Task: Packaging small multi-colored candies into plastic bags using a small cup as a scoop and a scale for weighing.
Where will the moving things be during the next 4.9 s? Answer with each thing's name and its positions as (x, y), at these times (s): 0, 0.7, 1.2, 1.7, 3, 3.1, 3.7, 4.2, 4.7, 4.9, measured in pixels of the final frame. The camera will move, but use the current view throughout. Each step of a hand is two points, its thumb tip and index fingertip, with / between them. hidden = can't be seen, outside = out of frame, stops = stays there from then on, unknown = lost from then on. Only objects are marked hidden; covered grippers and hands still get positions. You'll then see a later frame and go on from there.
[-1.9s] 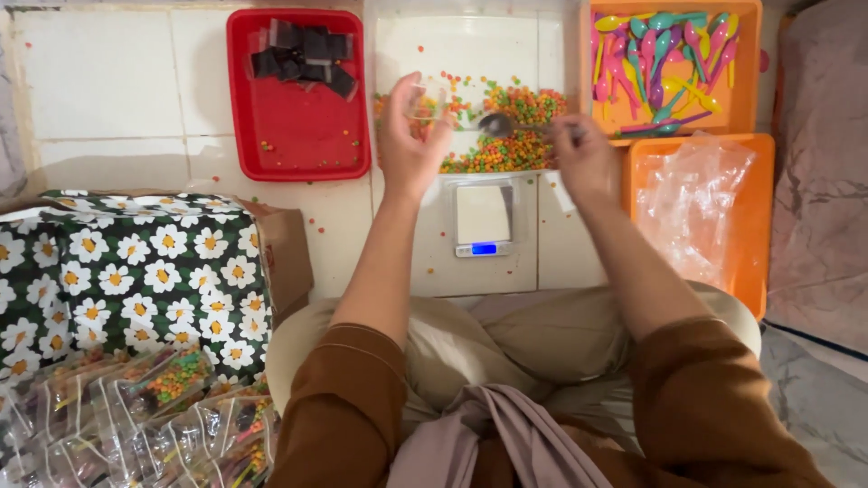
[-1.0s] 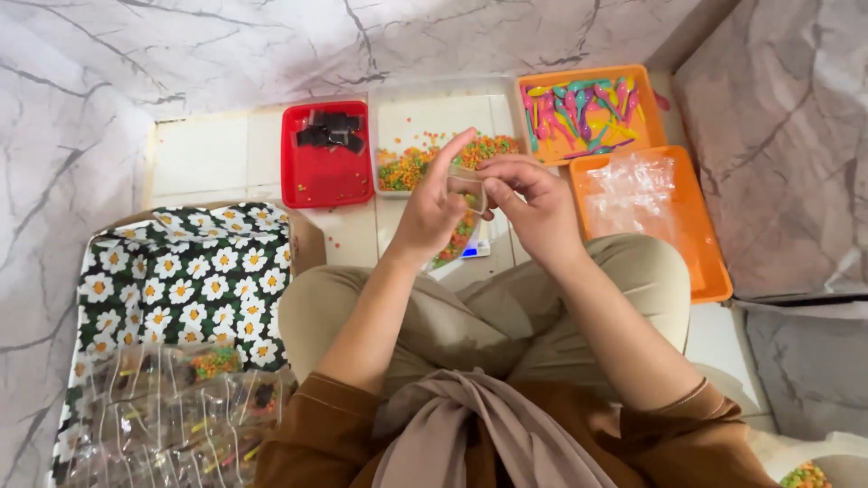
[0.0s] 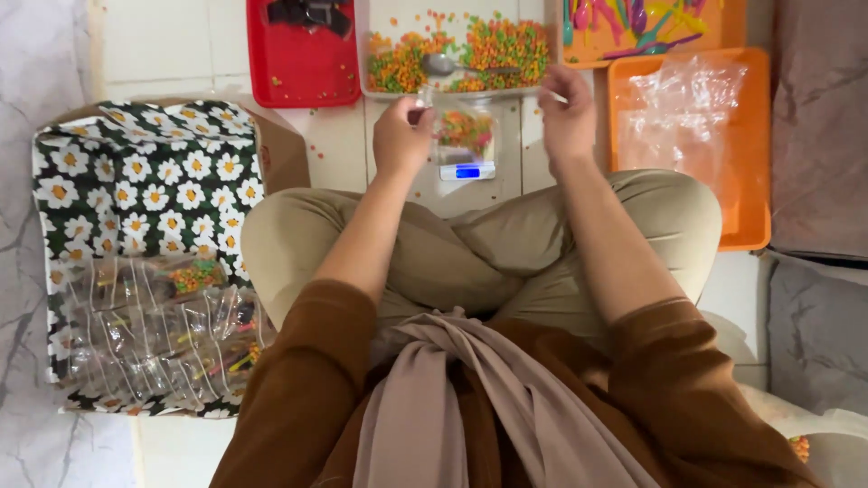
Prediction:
clear plastic zip bag: (461, 129) (450, 130) (450, 130) (450, 130) (385, 13) (380, 10) (395, 8) (419, 78) (438, 152) (474, 142)
small black sachet: hidden hidden hidden hidden outside outside outside (393, 51) (443, 153) (475, 159)
left hand: (430, 116)/(423, 108) (382, 96)/(370, 102) (384, 107)/(385, 110) (420, 144)/(417, 146) (330, 27)/(320, 7) (335, 14)/outside outside (381, 58)/(384, 38) (436, 161)/(406, 65) (490, 219)/(425, 126)
right hand: (545, 96)/(551, 70) (542, 81)/(540, 75) (556, 89)/(555, 78) (553, 115)/(552, 104) (362, 22)/outside (357, 16)/outside (369, 15)/outside (395, 83)/(407, 35) (417, 156)/(430, 128) (433, 161)/(479, 110)

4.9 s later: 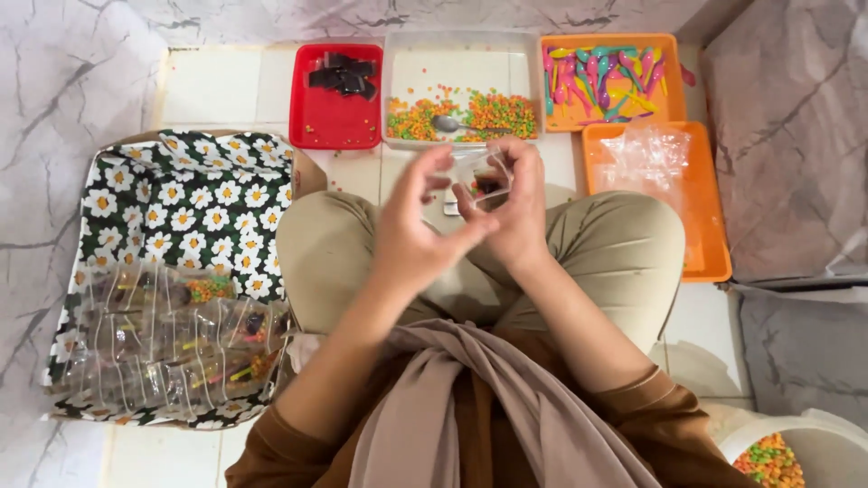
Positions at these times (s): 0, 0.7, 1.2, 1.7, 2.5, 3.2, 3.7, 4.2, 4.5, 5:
clear plastic zip bag: (484, 180) (502, 238) (493, 259) (471, 247) (274, 214) (202, 311) hidden hidden hidden hidden
small black sachet: (487, 184) (505, 234) (495, 250) (471, 244) (260, 216) hidden hidden hidden hidden hidden
left hand: (501, 219)/(451, 144) (502, 208)/(506, 193) (489, 223)/(491, 212) (469, 224)/(470, 216) (250, 216)/(237, 208) (192, 316)/(189, 316) (219, 231)/(206, 230) (427, 154)/(425, 147) (409, 148)/(406, 142) (406, 141)/(401, 138)
right hand: (451, 189)/(490, 146) (510, 205)/(519, 190) (501, 217)/(506, 209) (481, 223)/(482, 215) (656, 210)/(654, 196) unknown

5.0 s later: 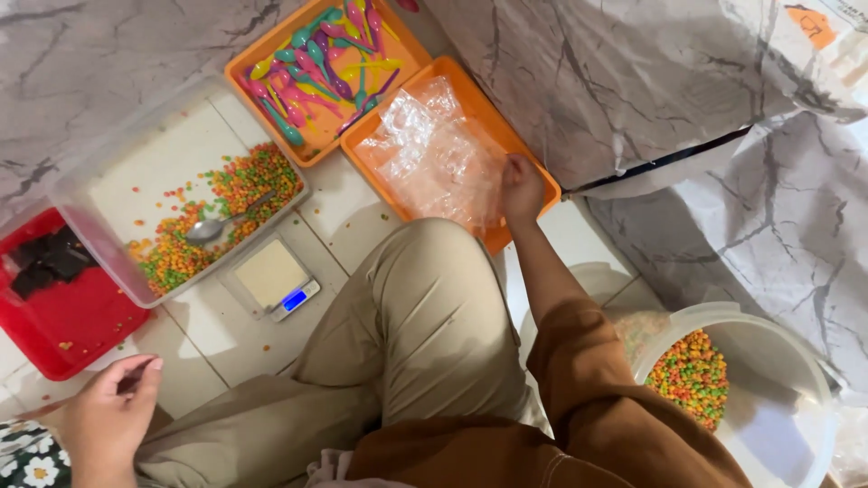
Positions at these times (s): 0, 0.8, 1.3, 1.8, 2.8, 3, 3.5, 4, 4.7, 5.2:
clear plastic zip bag: (472, 183) (347, 311) (253, 457) (282, 465) (269, 448) (271, 428) (277, 293) (259, 205) stops
pile of colorful plastic spoons: (319, 70) (319, 70) (319, 70) (319, 70) (319, 70) (319, 70) (319, 70) (319, 70) (316, 120) (318, 117)
left hand: (153, 369)/(149, 364) (282, 418)/(254, 388) (293, 468)/(193, 448) (308, 465)/(249, 462) (251, 479)/(204, 449) (248, 473)/(195, 457) (305, 314)/(256, 273) (292, 214)/(251, 199) stops
right hand: (507, 167)/(506, 160) (365, 285)/(354, 273) (296, 412)/(275, 391) (292, 476)/(277, 447) (314, 450)/(294, 412) (316, 437)/(295, 399) (324, 270)/(312, 256) (381, 119)/(388, 100) (370, 102)/(360, 93) (342, 132)/(331, 118)

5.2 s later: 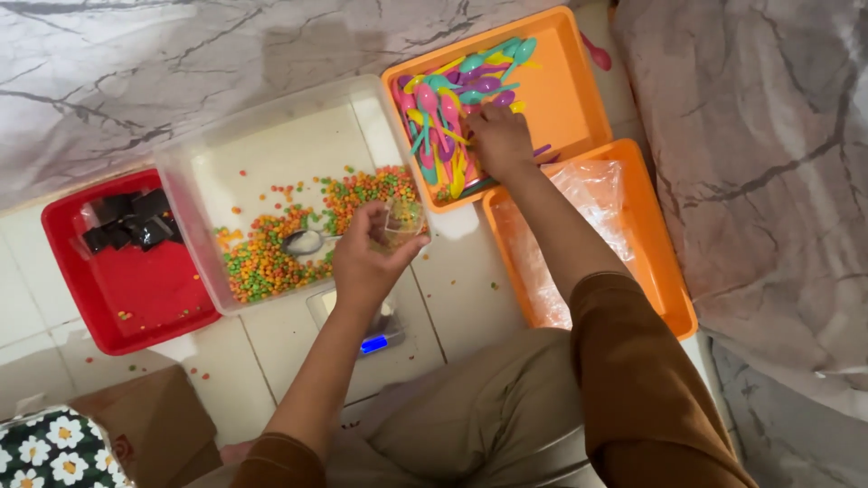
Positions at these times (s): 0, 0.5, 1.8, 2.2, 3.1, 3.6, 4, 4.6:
metal spoon: (328, 239) (328, 239) (354, 275) (368, 251) (300, 257) (323, 250) (328, 240) (272, 256)
clear plastic zip bag: (399, 224) (405, 194) (151, 339) (153, 295) (145, 291) (180, 288) (228, 287) (243, 285)
pink plastic spoon: hidden hidden (164, 347) (164, 302) (150, 298) (182, 292) (222, 293) (233, 296)
pile of colorful plastic spoons: (454, 115) (465, 120) (490, 138) stops
left hand: (429, 242)/(387, 210) (441, 200)/(385, 160) (189, 335)/(125, 326) (184, 291)/(125, 284) (174, 286)/(114, 278) (204, 283)/(153, 274) (261, 292)/(197, 273) (276, 293)/(209, 273)
right hand: (474, 141)/(468, 122) (478, 177)/(477, 169) (407, 272)/(405, 267) (406, 243)/(406, 238) (327, 241)/(321, 238) (339, 234)/(337, 238) (363, 209)/(354, 214) (318, 235)/(311, 232)

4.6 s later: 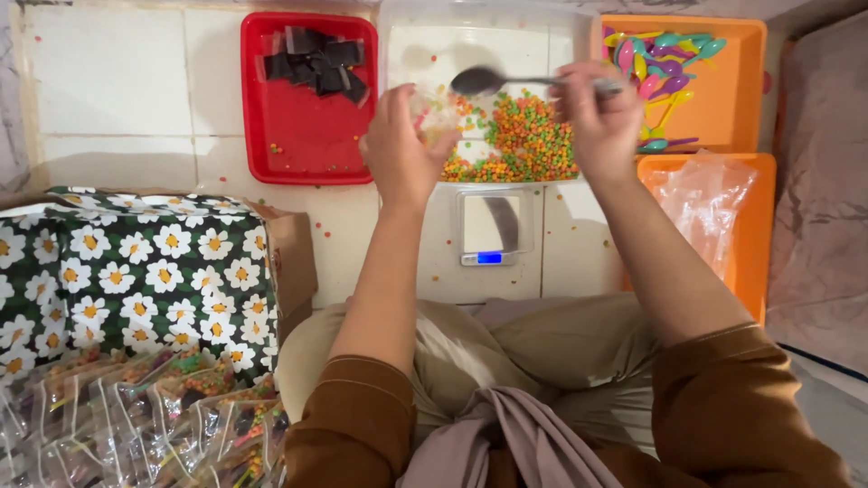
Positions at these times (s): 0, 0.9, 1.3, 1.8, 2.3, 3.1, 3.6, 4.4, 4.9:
metal spoon: (532, 81) (496, 147) (556, 89) (555, 82) (553, 153) (545, 113) (503, 95) (525, 157) (578, 93)
clear plastic zip bag: (434, 115) (421, 105) (431, 118) (445, 120) (442, 123) (437, 123) (451, 129) (421, 103) (441, 119)
pink plastic spoon: (419, 122) (406, 116) (411, 118) (418, 121) (424, 124) (420, 119) (419, 112) (416, 99) (422, 102)
left hand: (455, 136)/(414, 87) (446, 121)/(396, 82) (447, 139)/(412, 92) (466, 144)/(428, 94) (465, 144)/(422, 95) (459, 145)/(418, 95) (469, 154)/(432, 97) (452, 116)/(400, 79) (464, 136)/(423, 86)
right hand: (568, 81)/(561, 76) (519, 135)/(512, 139) (585, 75)/(577, 78) (585, 82)/(583, 75) (579, 139)/(576, 143) (572, 98)/(564, 100) (528, 83)/(523, 81) (550, 146)/(546, 149) (624, 72)/(610, 82)

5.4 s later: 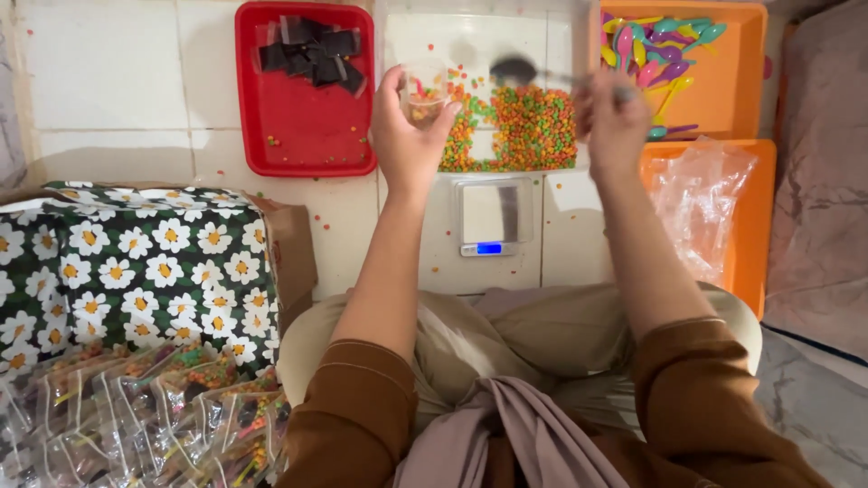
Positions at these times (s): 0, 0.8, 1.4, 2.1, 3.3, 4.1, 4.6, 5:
metal spoon: (559, 77) (524, 141) (516, 66) (497, 158) (483, 139) stops
clear plastic zip bag: (425, 94) (417, 92) (446, 112) (437, 158) (506, 292) (457, 199) (454, 187) (454, 187)
pink plastic spoon: (419, 89) (414, 89) (431, 137) (456, 207) hidden (481, 218) (476, 207) (476, 207)
left hand: (457, 107)/(403, 70) (449, 107)/(394, 70) (466, 129)/(427, 73) (415, 134)/(417, 88) (488, 287)/(482, 280) (415, 189)/(418, 187) (389, 162)/(370, 160) (370, 166)/(357, 168)
right hand: (596, 79)/(586, 80) (560, 129)/(552, 132) (556, 46)/(550, 50) (494, 211)/(498, 166) (589, 261)/(598, 243) (582, 184)/(579, 170) stops

